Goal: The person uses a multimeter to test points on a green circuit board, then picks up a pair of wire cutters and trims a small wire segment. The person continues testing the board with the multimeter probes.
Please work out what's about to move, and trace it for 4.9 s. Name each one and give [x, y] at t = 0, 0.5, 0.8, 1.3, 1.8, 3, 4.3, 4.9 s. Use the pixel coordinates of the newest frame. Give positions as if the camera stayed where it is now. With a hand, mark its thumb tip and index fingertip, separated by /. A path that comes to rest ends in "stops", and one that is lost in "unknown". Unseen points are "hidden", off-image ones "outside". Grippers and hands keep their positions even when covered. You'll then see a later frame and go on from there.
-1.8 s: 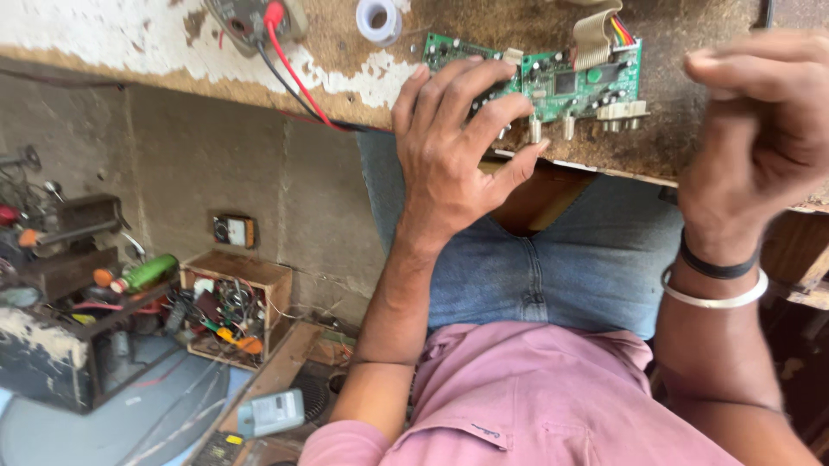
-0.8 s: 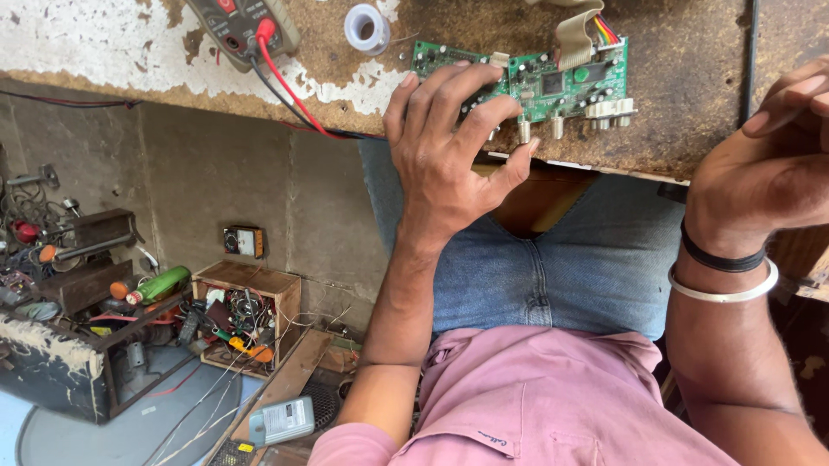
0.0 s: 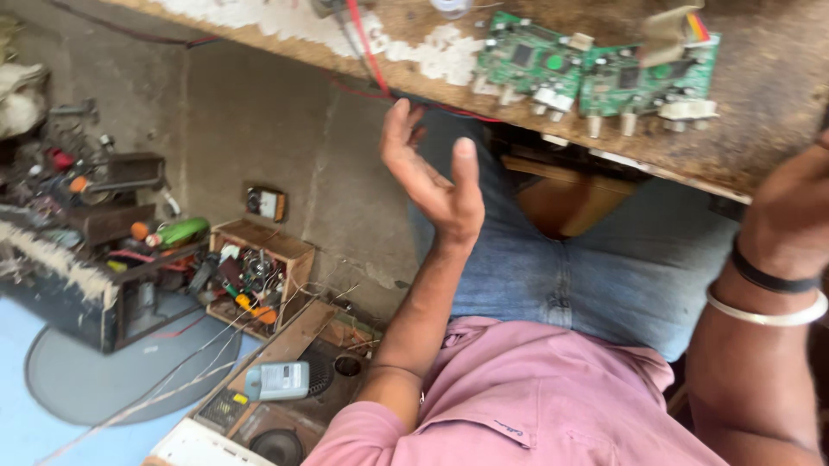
red multimeter probe: hidden hidden hidden [552, 202] [575, 244] hidden hidden [666, 323]
left hand: [466, 142]/[398, 108] [449, 123]/[403, 104] [518, 156]/[515, 138] [523, 192]/[557, 200] [560, 246]/[554, 173] [569, 281]/[590, 258] [534, 249]/[546, 232] [511, 230]/[515, 214]

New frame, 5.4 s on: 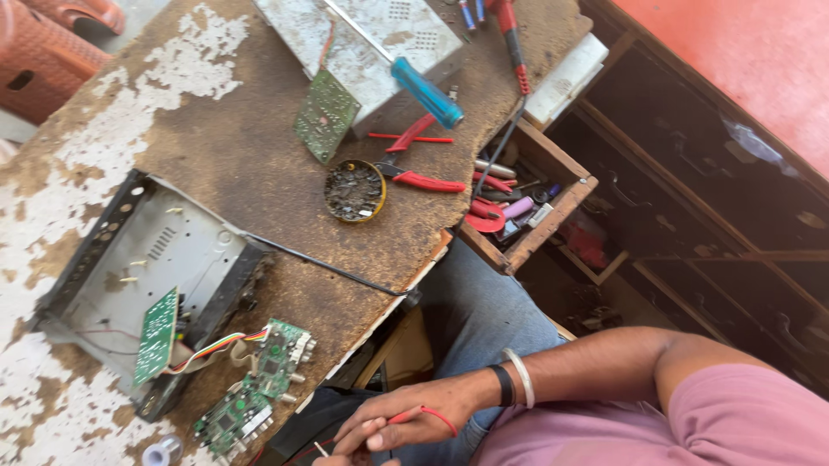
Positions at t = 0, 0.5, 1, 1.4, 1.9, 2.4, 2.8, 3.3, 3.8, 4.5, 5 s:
red-handled wire cutters: [405, 168] [405, 168] [405, 168] [405, 168] [405, 168] [405, 168] [441, 171] [324, 418] [358, 448] [345, 434] [342, 436]
red multimeter probe: [404, 416] [389, 407] [353, 423] [356, 427] [401, 432] [412, 372] [365, 378] hidden hidden hidden hidden
black multimeter probe: [321, 452] outside outside outside outside [422, 403] [399, 381] hidden hidden hidden hidden
left hand: [383, 437]/[367, 438] outside [350, 465]/outside outside [355, 438]/[363, 402] [434, 419]/[408, 370] [399, 465]/[351, 409] [325, 433]/[284, 397] outside/[312, 409] [383, 450]/[275, 418] [373, 451]/[270, 423]
right hand: [378, 451]/[342, 447] [349, 445]/[314, 456] [325, 447]/[299, 456] [325, 454]/[294, 429] [392, 453]/[323, 420] [415, 221]/[408, 191] [461, 197]/[456, 206] [341, 428]/[341, 415] [324, 384]/[313, 369] [326, 404]/[317, 371] [333, 404]/[322, 364]

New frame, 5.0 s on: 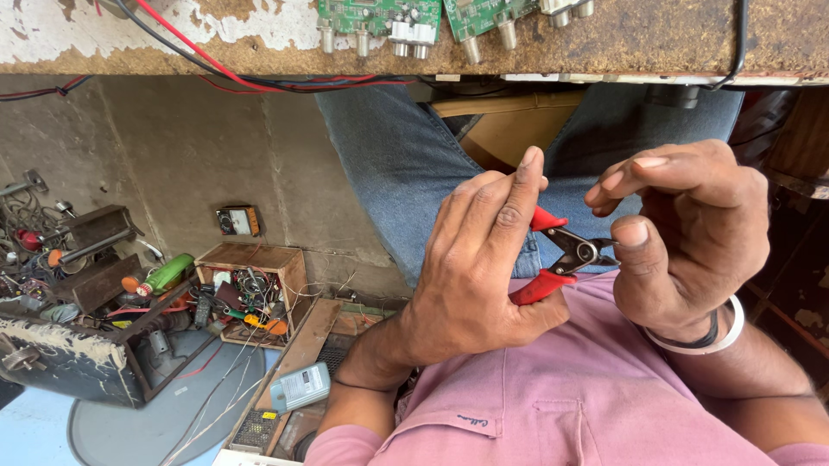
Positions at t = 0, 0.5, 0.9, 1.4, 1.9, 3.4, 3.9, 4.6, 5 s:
red-handled wire cutters: [558, 250] [557, 247] [560, 243] [564, 245] [571, 245] [579, 246] [578, 243] stops
left hand: [560, 290]/[524, 158] [557, 280]/[521, 158] [550, 279]/[535, 162] [553, 264]/[545, 171] [559, 257]/[554, 171] [577, 273]/[558, 173] [557, 261]/[569, 177] [582, 268]/[563, 170] [560, 261]/[558, 164]
right hand: [629, 226]/[660, 161] [629, 220]/[667, 160] [633, 224]/[672, 162] [647, 232]/[685, 168] [653, 225]/[710, 152] [661, 223]/[702, 141] [665, 228]/[708, 148] [661, 212]/[695, 135] [655, 224]/[705, 140]

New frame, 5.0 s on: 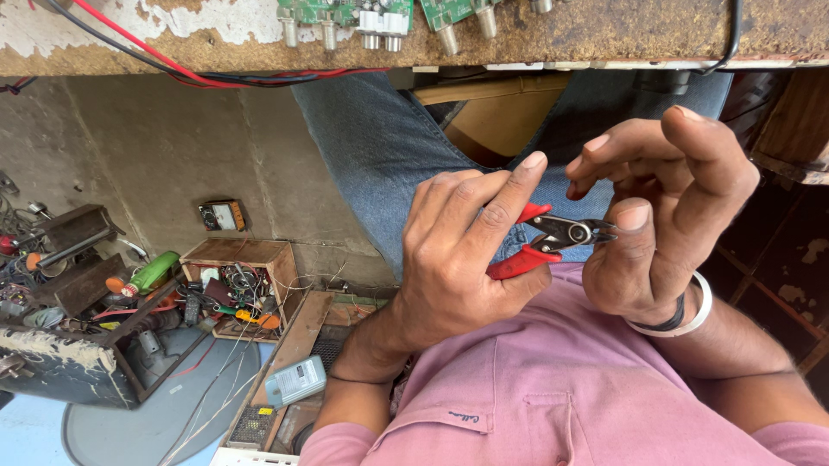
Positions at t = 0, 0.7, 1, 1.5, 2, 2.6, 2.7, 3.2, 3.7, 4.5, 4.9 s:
red-handled wire cutters: [548, 237] [547, 236] [548, 234] [552, 233] [537, 237] [545, 239] [544, 237] [549, 235] [549, 235] [494, 222] [497, 234]
left hand: [543, 255]/[533, 157] [546, 249]/[534, 160] [541, 243]/[531, 163] [546, 233]/[535, 170] [551, 253]/[521, 165] [546, 252]/[528, 163] [544, 250]/[529, 162] [543, 244]/[530, 165] [548, 238]/[538, 172] [543, 259]/[533, 208] [537, 253]/[535, 212]
right hand: [636, 214]/[683, 126] [632, 216]/[684, 129] [637, 212]/[689, 125] [643, 210]/[691, 123] [629, 202]/[670, 120] [630, 212]/[690, 129] [630, 210]/[690, 129] [635, 210]/[690, 129] [638, 212]/[692, 129] [549, 228]/[586, 106] [536, 231]/[543, 117]

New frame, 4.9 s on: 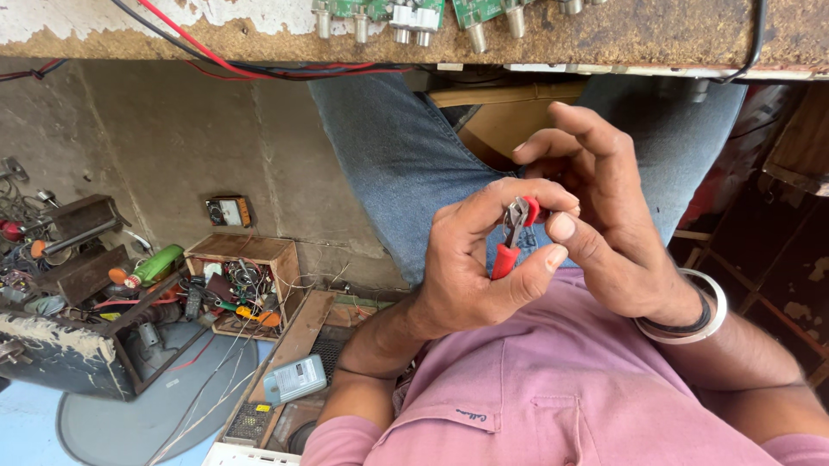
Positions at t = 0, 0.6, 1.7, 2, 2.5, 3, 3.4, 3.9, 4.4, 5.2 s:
red-handled wire cutters: [514, 229] [519, 239] [568, 240] [569, 241] [568, 239] [568, 232] [569, 230] [556, 230] [561, 232] [534, 224]
left hand: [554, 248]/[553, 208] [566, 254]/[555, 216] [574, 251]/[556, 162] [566, 241]/[551, 158] [556, 230]/[557, 158] [560, 223]/[557, 160] [559, 213]/[557, 161] [545, 215]/[535, 156] [544, 213]/[543, 153] [546, 231]/[540, 183]
right hand: [555, 226]/[564, 116] [564, 229]/[530, 117] [636, 221]/[732, 109] unknown

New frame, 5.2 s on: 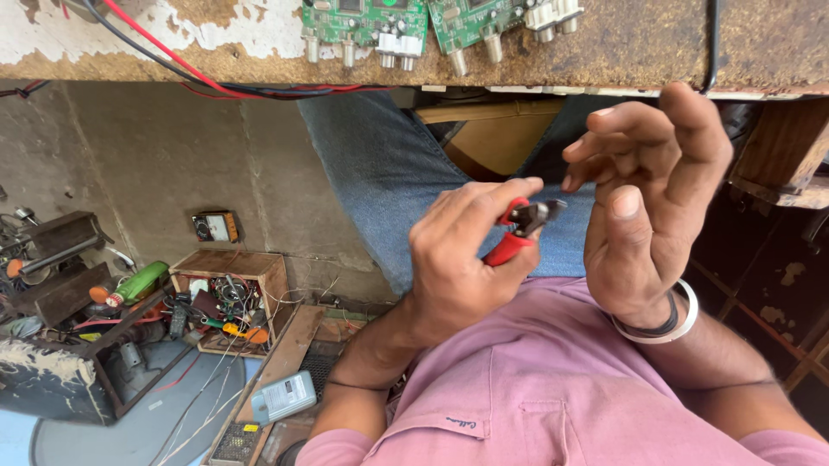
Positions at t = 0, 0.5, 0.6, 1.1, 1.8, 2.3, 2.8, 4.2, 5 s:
red-handled wire cutters: [523, 225] [516, 231] [517, 232] [511, 249] [548, 251] [563, 248] stops
left hand: [535, 232]/[529, 184] [568, 258]/[547, 201] [566, 251]/[549, 201] [549, 250]/[550, 215] [566, 268]/[557, 190] [565, 250]/[552, 160] [556, 241]/[548, 162] [547, 224]/[556, 170] [555, 243]/[563, 186]
right hand: [625, 192]/[678, 106] [564, 224]/[587, 104] [557, 227]/[578, 106] [555, 232]/[497, 135] [618, 208]/[661, 81] [636, 227]/[741, 112] [636, 225]/[757, 116] [645, 225]/[758, 128] [638, 225]/[739, 117]

